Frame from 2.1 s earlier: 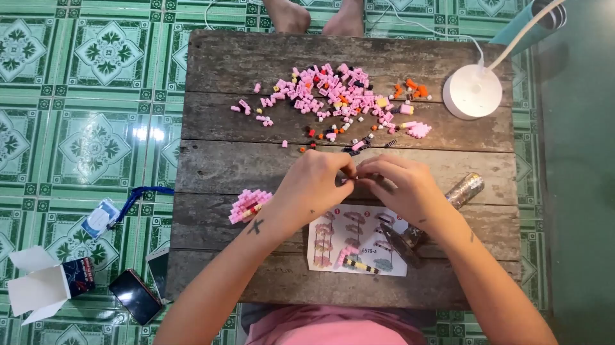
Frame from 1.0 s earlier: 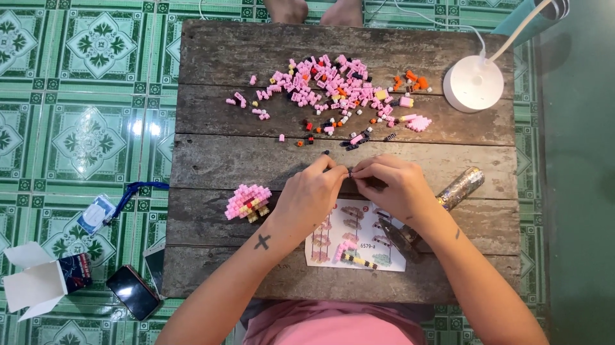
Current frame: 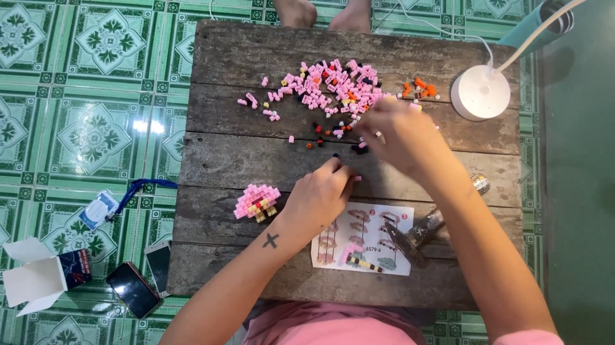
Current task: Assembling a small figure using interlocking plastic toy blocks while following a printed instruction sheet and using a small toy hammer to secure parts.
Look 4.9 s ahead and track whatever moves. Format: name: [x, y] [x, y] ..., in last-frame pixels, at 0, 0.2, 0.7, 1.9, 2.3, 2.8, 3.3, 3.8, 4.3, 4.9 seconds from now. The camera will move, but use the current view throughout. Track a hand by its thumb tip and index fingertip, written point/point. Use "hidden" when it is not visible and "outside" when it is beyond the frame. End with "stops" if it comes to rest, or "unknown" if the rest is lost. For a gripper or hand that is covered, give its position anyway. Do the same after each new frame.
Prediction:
small paint-flecked hammer: [434, 220] [434, 220] [434, 220] [434, 220] [434, 220] [434, 220] [463, 188] [458, 186] stops
long pink block piece: [357, 178] hidden hidden [359, 177] [360, 180] [380, 251] [395, 234] [414, 258] [393, 260] [371, 251]
left hand: [350, 178]/[351, 176] [348, 184]/[354, 176] [346, 186]/[357, 183] [344, 184]/[351, 181] [355, 262]/[360, 250] [350, 263]/[356, 255] [356, 260]/[359, 254] [357, 258]/[358, 250] [363, 263]/[361, 257] [362, 261]/[360, 257]
right hand: [364, 136]/[367, 131] [353, 113]/[356, 103] [354, 125]/[359, 118] [367, 184]/[370, 182] [367, 184]/[374, 186] [392, 259]/[387, 252] [408, 244]/[400, 238] [417, 264]/[415, 257] [405, 266]/[401, 261] [381, 256]/[375, 250]

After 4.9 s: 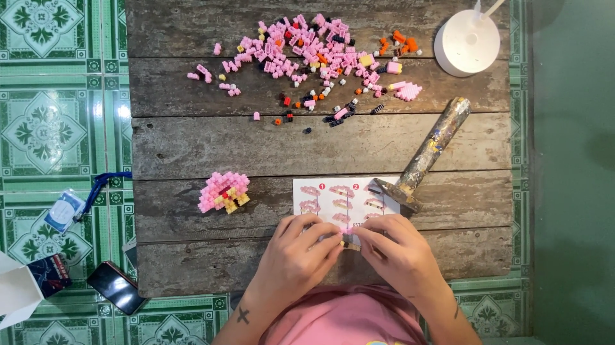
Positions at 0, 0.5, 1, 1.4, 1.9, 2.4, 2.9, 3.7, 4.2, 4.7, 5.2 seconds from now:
left hand: [339, 242]/[338, 238] [339, 243]/[338, 240] [339, 242]/[338, 239] [332, 241]/[343, 232] [333, 241]/[341, 229] [330, 235]/[343, 221] [325, 236]/[336, 222] [336, 236]/[343, 219] [336, 235]/[344, 217] [336, 235]/[344, 217] [333, 237]/[341, 213]
right hand: [361, 233]/[353, 229] [362, 234]/[356, 231] [364, 237]/[353, 230] [396, 235]/[390, 227] [392, 239]/[388, 231] [359, 108]/[361, 105] [346, 72]/[344, 74] [391, 243]/[386, 237] [359, 234]/[356, 229] [357, 232]/[355, 229] [355, 128]/[353, 128]

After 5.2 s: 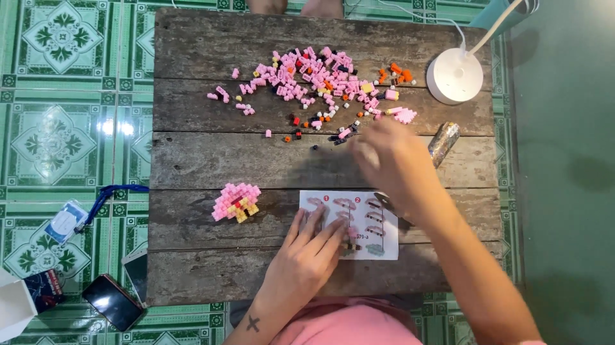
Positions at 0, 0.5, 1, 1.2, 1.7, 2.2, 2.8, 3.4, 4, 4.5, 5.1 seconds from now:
pink arch-shaped block assembly with yellow and black strip: [347, 240] [334, 238] [338, 238] [341, 239] [341, 239] [343, 239] [342, 237] [341, 238] [336, 236] stops
small pink block: [212, 96] [212, 96] [212, 96] [212, 96] [212, 96] [212, 96] [212, 96] [212, 96] [212, 96] [208, 97] [260, 128]
left hand: [336, 247]/[344, 224] [304, 239]/[307, 205] [325, 240]/[331, 228] [333, 243]/[336, 232] [335, 243]/[336, 233] [335, 242]/[338, 231] [337, 242]/[337, 230] [336, 242]/[338, 232] [336, 245]/[338, 234] [205, 107]/[210, 96] [229, 119]/[227, 110]
right hand: [357, 147]/[356, 146] [328, 101]/[340, 109] [394, 239]/[383, 229] [395, 252]/[389, 243] [383, 250]/[386, 246] [365, 244]/[365, 243] [360, 244]/[361, 239] [360, 245]/[360, 240] [359, 245]/[353, 236] [263, 135]/[271, 129] [263, 119]/[265, 110]

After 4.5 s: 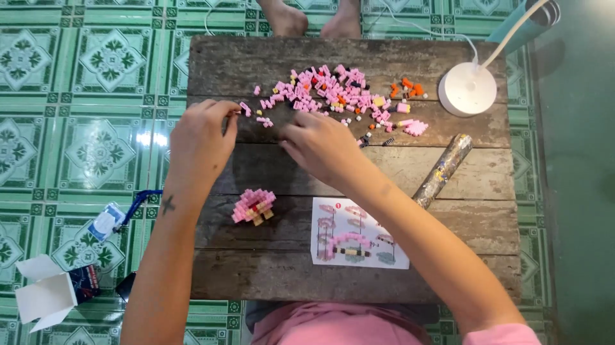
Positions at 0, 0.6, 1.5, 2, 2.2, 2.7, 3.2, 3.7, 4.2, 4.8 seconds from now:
small pink block: [235, 111] [282, 140] [347, 180] [348, 179] [348, 179] [349, 179] [357, 177] [366, 175] [387, 239] [374, 242]
left hand: [233, 120]/[237, 111] [253, 131]/[251, 123] [342, 182]/[340, 181] [342, 181]/[341, 181] [342, 181]/[342, 181] [343, 181]/[342, 181] [341, 182]/[341, 181] [340, 192]/[347, 170] [358, 252]/[361, 236] [364, 246]/[363, 232]
right hand: [284, 146]/[291, 140] [284, 130]/[285, 122] [356, 188]/[357, 184] [356, 186]/[356, 182] [357, 186]/[357, 182] [358, 186]/[358, 183] [359, 189]/[356, 183] [367, 181]/[363, 169] [387, 247]/[384, 237] [377, 250]/[374, 243]

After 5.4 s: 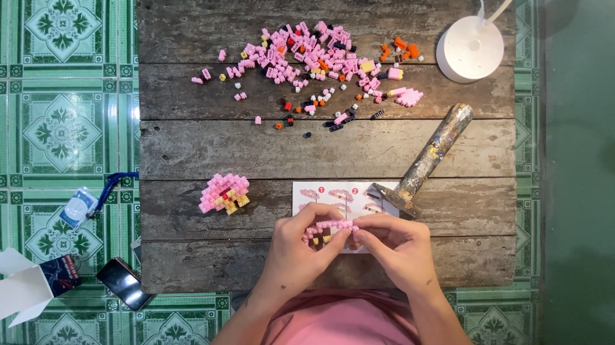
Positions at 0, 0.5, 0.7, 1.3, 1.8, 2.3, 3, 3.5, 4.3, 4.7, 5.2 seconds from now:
pink arch-shaped block assembly with yellow and black strip: [330, 231] [330, 230] [330, 230] [329, 230] [329, 230] [328, 224] [330, 224] [330, 224] [329, 223] [329, 222] [329, 206]
left hand: [348, 231]/[341, 224] [347, 230]/[341, 222] [348, 229]/[342, 221] [348, 229]/[341, 222] [346, 229]/[341, 222] [342, 232]/[343, 212] [339, 231]/[342, 213] [339, 231]/[343, 213] [338, 229]/[344, 214] [339, 228]/[345, 212] [332, 218]/[331, 195]
right hand: [356, 234]/[355, 227] [355, 232]/[354, 226] [355, 232]/[355, 226] [355, 233]/[355, 224] [353, 231]/[355, 224] [355, 233]/[351, 217] [354, 234]/[353, 219] [353, 233]/[354, 220] [352, 232]/[352, 219] [351, 230]/[351, 218] [361, 224]/[361, 209]

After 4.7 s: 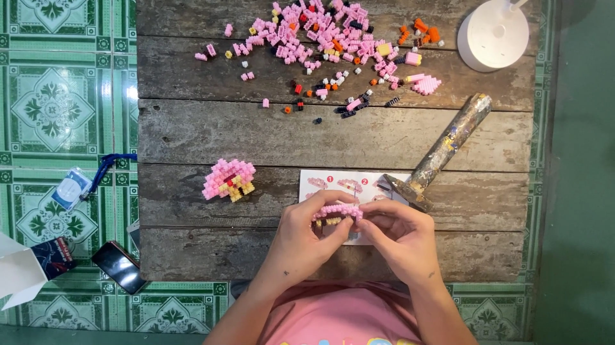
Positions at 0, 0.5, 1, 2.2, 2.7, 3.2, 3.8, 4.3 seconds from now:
small paint-flecked hammer: [443, 150] [443, 150] [443, 150] [459, 149] [461, 160] [463, 165] stops
pink arch-shaped block assembly with yellow and black strip: [337, 214] [339, 197] [340, 194] [345, 211] [347, 212] [342, 217] [331, 226] [334, 228]
left hand: [349, 220]/[356, 204] [341, 210]/[341, 186] [339, 233]/[335, 190] [335, 234]/[345, 207] [335, 233]/[346, 208] [333, 227]/[340, 214] [320, 219]/[326, 205] [326, 206]/[327, 190]
right hand: [359, 223]/[359, 210] [369, 217]/[370, 201] [351, 242]/[345, 205] [407, 198]/[405, 179] [425, 218]/[410, 204] [418, 175]/[418, 168] [405, 85]/[414, 83] [334, 204]/[334, 202]

